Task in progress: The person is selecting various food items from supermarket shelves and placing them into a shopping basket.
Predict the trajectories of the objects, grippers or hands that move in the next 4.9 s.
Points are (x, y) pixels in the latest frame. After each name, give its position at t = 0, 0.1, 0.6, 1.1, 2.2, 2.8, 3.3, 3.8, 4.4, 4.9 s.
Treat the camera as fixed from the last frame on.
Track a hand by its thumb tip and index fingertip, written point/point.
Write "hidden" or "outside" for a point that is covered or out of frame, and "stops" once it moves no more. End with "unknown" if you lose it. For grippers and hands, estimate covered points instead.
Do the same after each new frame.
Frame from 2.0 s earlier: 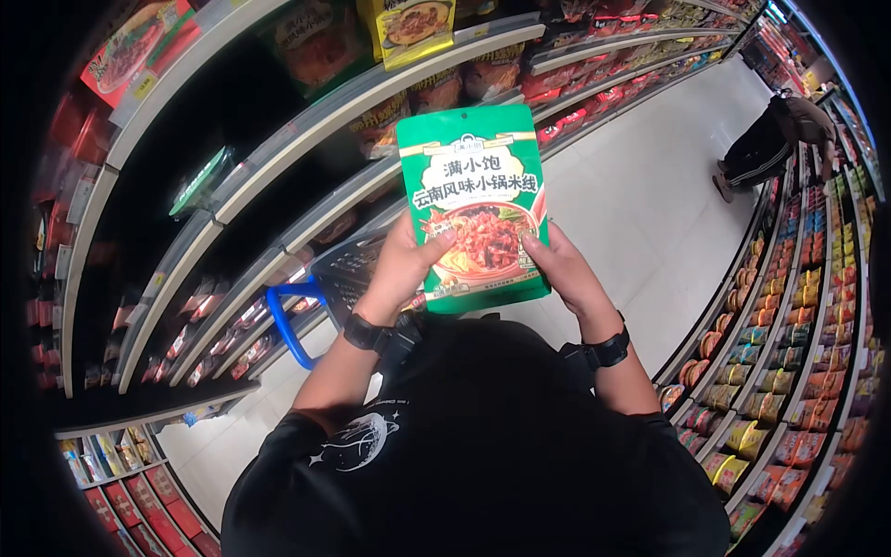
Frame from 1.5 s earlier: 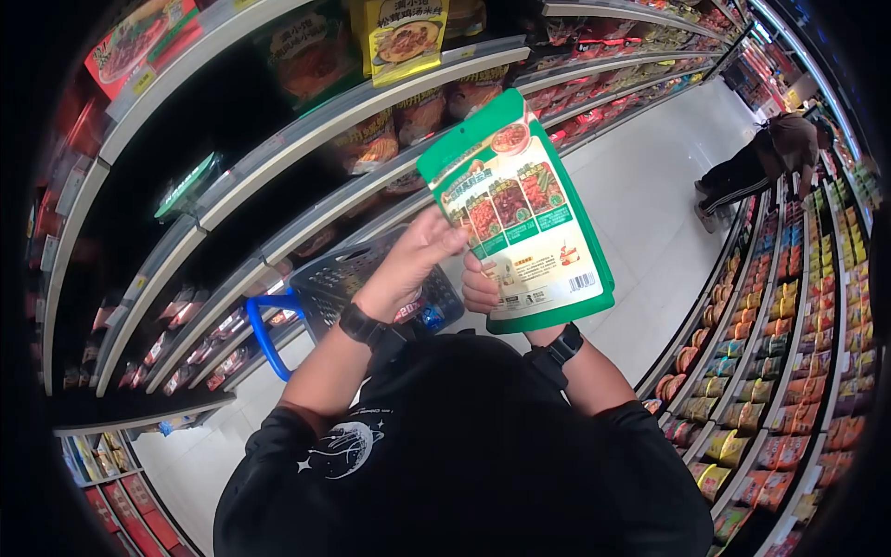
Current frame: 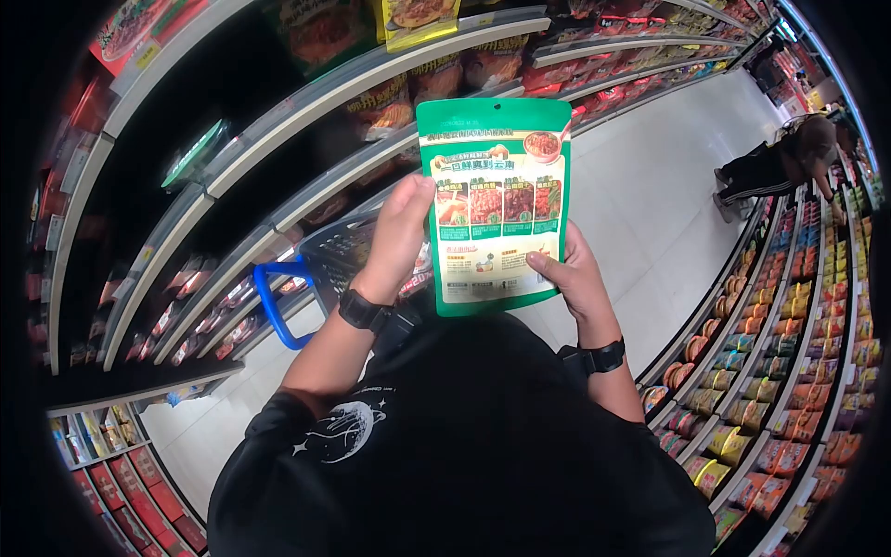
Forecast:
green rice noodle pouch: (494, 205) (490, 204) (476, 194) (420, 245) (381, 291) (384, 281) stops
yellow chicken soup noodle pouch: (420, 14) (420, 14) (420, 14) (420, 14) (420, 14) (420, 14) (420, 14) (420, 14) outside (526, 47)
wheeled shopping basket with blue handle: (355, 265) (355, 265) (355, 265) (355, 265) (355, 265) (355, 265) (344, 170) (491, 117) stops
left hand: (429, 180)/(443, 194) (428, 180)/(443, 194) (442, 155)/(436, 133) (382, 238)/(383, 233) (337, 274)/(338, 276) (272, 278)/(272, 280) (280, 263)/(279, 267) (348, 247)/(314, 246) (444, 236)/(437, 247) (475, 92)/(470, 93)
right hand: (529, 255)/(536, 219) (529, 254)/(534, 219) (528, 255)/(533, 216) (523, 286)/(523, 280) (555, 404)/(558, 403) (528, 325)/(526, 325) (509, 125)/(510, 120) outside outside (528, 45)/(515, 44)

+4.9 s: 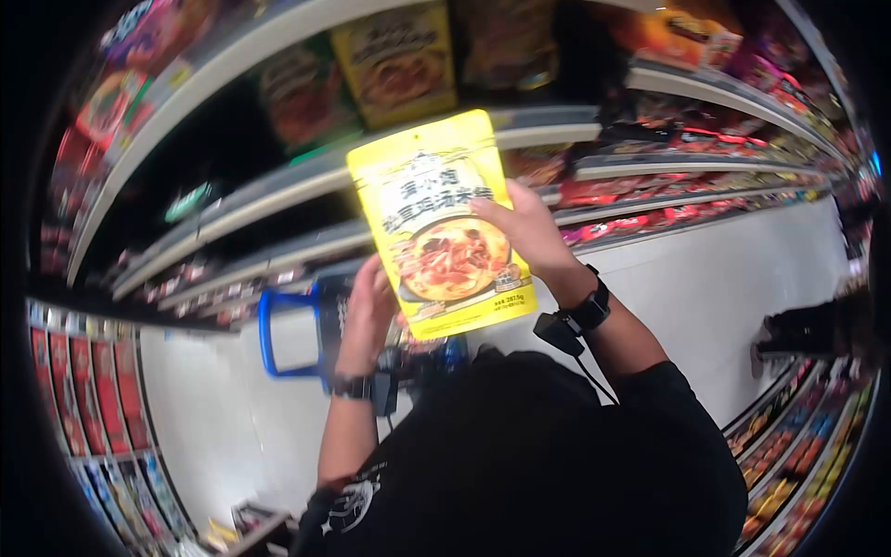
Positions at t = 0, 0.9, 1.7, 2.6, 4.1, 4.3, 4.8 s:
yellow chicken soup noodle pouch: (441, 226) (437, 268) (434, 270) (468, 282) (416, 291) stops
left hand: (359, 279)/(392, 252) (425, 303)/(416, 282) (371, 303)/(397, 291) (406, 288)/(416, 264) (359, 296)/(385, 284) stops
right hand: (474, 204)/(468, 192) (476, 278)/(470, 257) (479, 263)/(465, 263) (484, 277)/(438, 321) (478, 324)/(461, 299) (480, 325)/(463, 301) (479, 328)/(462, 307)

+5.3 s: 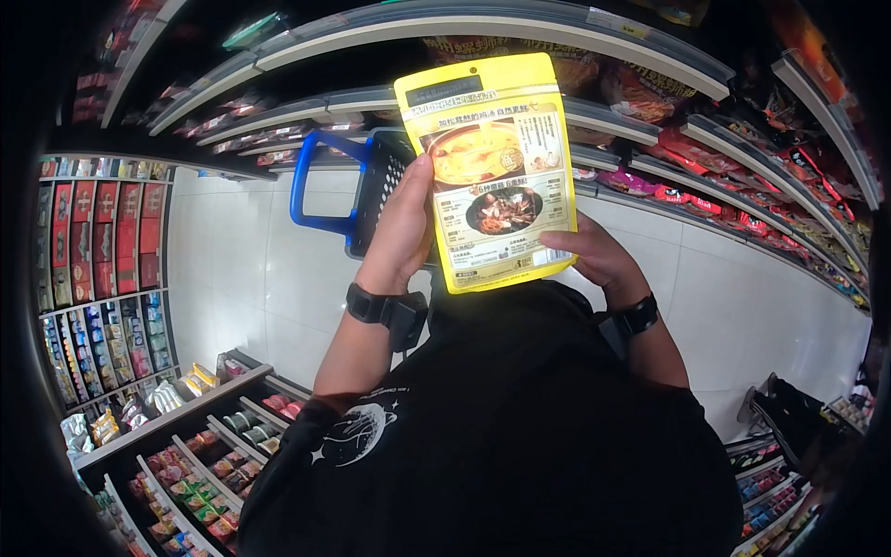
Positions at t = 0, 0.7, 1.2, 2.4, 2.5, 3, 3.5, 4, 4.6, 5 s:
yellow chicken soup noodle pouch: (487, 174) (486, 172) (463, 186) (484, 241) (487, 241) stops
yellow snail noodle bag with white back label: outside outside outside outside outside outside outside outside outside (690, 30)
left hand: (425, 157)/(457, 153) (426, 158)/(456, 154) (393, 144)/(396, 128) (464, 238)/(459, 242) (468, 237)/(465, 242) (444, 240)/(443, 237) (309, 204)/(282, 196) (411, 318)/(405, 315) (391, 310)/(393, 318) (425, 316)/(427, 313)
right hand: (542, 238)/(528, 206) (538, 248)/(525, 208) (536, 245)/(524, 215) (617, 358)/(617, 358) (619, 362)/(619, 360) (606, 345)/(605, 345) (647, 237)/(644, 237) outside (699, 15)/(695, 10) (731, 61)/(721, 50)

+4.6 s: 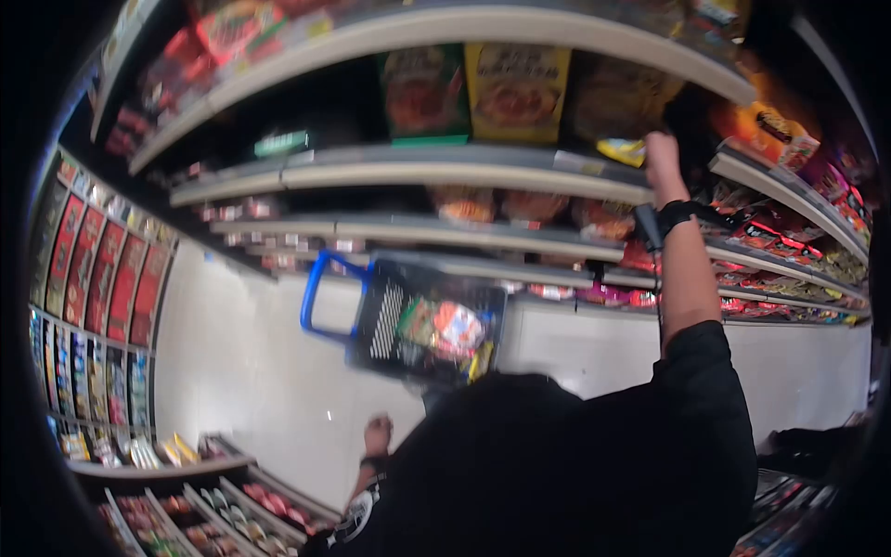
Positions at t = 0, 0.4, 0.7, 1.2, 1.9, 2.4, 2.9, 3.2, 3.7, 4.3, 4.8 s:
yellow snail noodle bag with white back label: (622, 111) (631, 161) (586, 244) (452, 319) (458, 295) (418, 313) (435, 324) (446, 315) (466, 313) stops
left hand: (386, 416)/(388, 424) (418, 423)/(420, 421) (424, 392)/(428, 393) (448, 349)/(451, 326) (444, 322)/(436, 305) (418, 305)/(454, 300) (415, 310)/(454, 302) (438, 338)/(436, 315) (433, 325)/(449, 317) (424, 324)/(442, 318) (422, 326)/(442, 321)
right hand: (646, 136)/(644, 131) (667, 178)/(660, 169) (626, 283)/(619, 268) (502, 340)/(495, 333) (493, 324)/(491, 308) (464, 351)/(456, 309) (483, 333)/(472, 314) (488, 327)/(480, 320) (514, 304)/(513, 312) stops

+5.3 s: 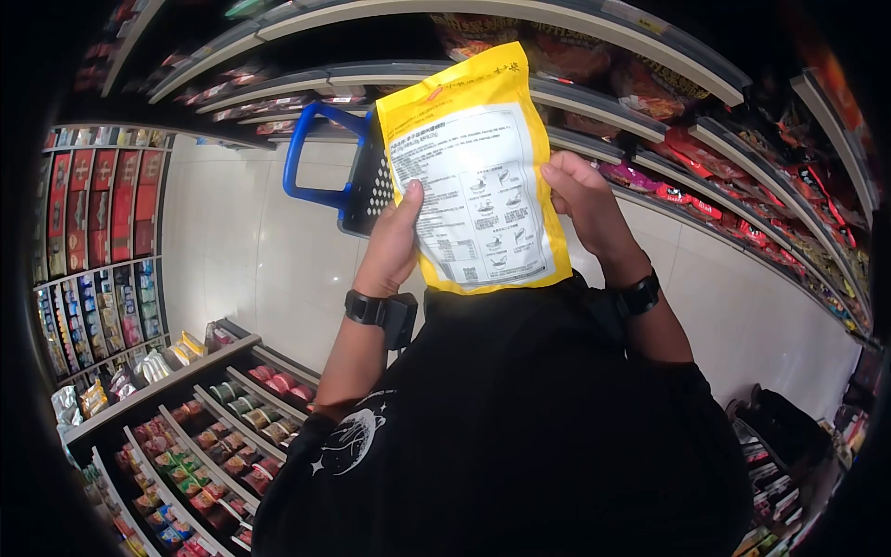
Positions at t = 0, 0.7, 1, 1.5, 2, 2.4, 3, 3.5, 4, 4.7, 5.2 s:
yellow snail noodle bag with white back label: (473, 175) (472, 178) (474, 178) (446, 153) (468, 164) (408, 196) (420, 197) (620, 252) stops
wheeled shopping basket with blue handle: (369, 184) (369, 184) (369, 184) (369, 184) (369, 184) (369, 184) (369, 184) (369, 184) (394, 175) (421, 197) (540, 226)
left hand: (414, 181)/(440, 178) (415, 185)/(439, 182) (417, 183)/(441, 179) (391, 154)/(315, 110) (417, 170)/(399, 172) (413, 193)/(413, 197) (399, 198)/(399, 202) (295, 189)/(278, 184) (304, 148)/(300, 153) (334, 148)/(329, 155) (438, 150)/(430, 165)
right hand: (547, 165)/(541, 178) (528, 184)/(525, 181) (522, 190)/(510, 181) (501, 174)/(518, 170) (528, 165)/(526, 159) (621, 311)/(619, 315) (622, 292)/(620, 294) (580, 265)/(578, 267) (553, 303)/(551, 300) (497, 350)/(495, 349) (535, 354)/(533, 352)

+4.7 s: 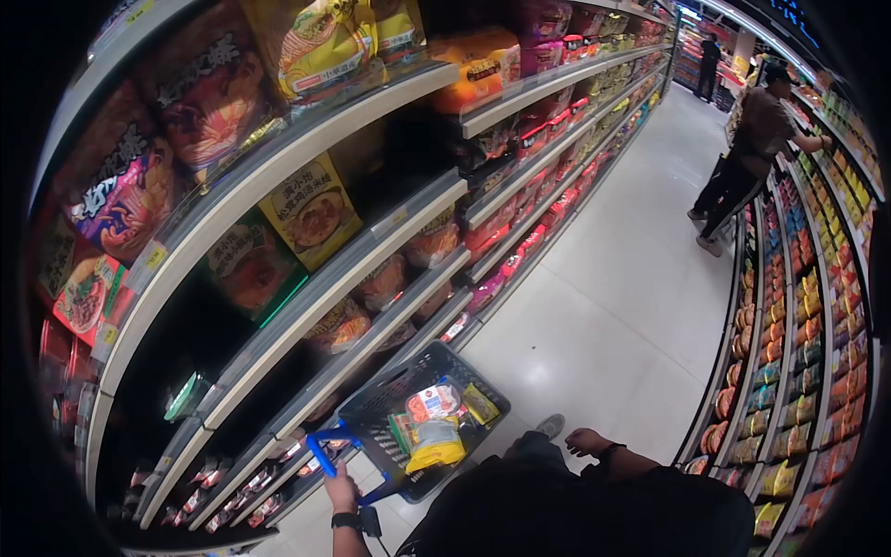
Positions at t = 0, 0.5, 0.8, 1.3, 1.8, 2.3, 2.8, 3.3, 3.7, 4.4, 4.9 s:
wheeled shopping basket with blue handle: (422, 421) (469, 370) (505, 343) (539, 307) (570, 265) (593, 241) (610, 233) (609, 228) (613, 211) (634, 174) (637, 161)
left hand: (340, 462)/(342, 468) (396, 401)/(401, 412) (442, 359)/(447, 369) (494, 305)/(499, 316) (543, 255)/(545, 263) (575, 227)/(577, 234) (587, 218)/(586, 226) (589, 220)/(582, 233) (598, 212)/(596, 221) (637, 179)/(633, 180) (647, 167)/(639, 167)
right hand: (566, 440)/(565, 443) (582, 412)/(581, 414) (616, 424)/(613, 427) (643, 384)/(639, 387) (669, 367)/(665, 373) (674, 283)/(673, 288) (704, 276)/(701, 280) (702, 222)/(702, 225) (703, 223)/(702, 226) (690, 176)/(689, 180) (687, 173)/(687, 176)

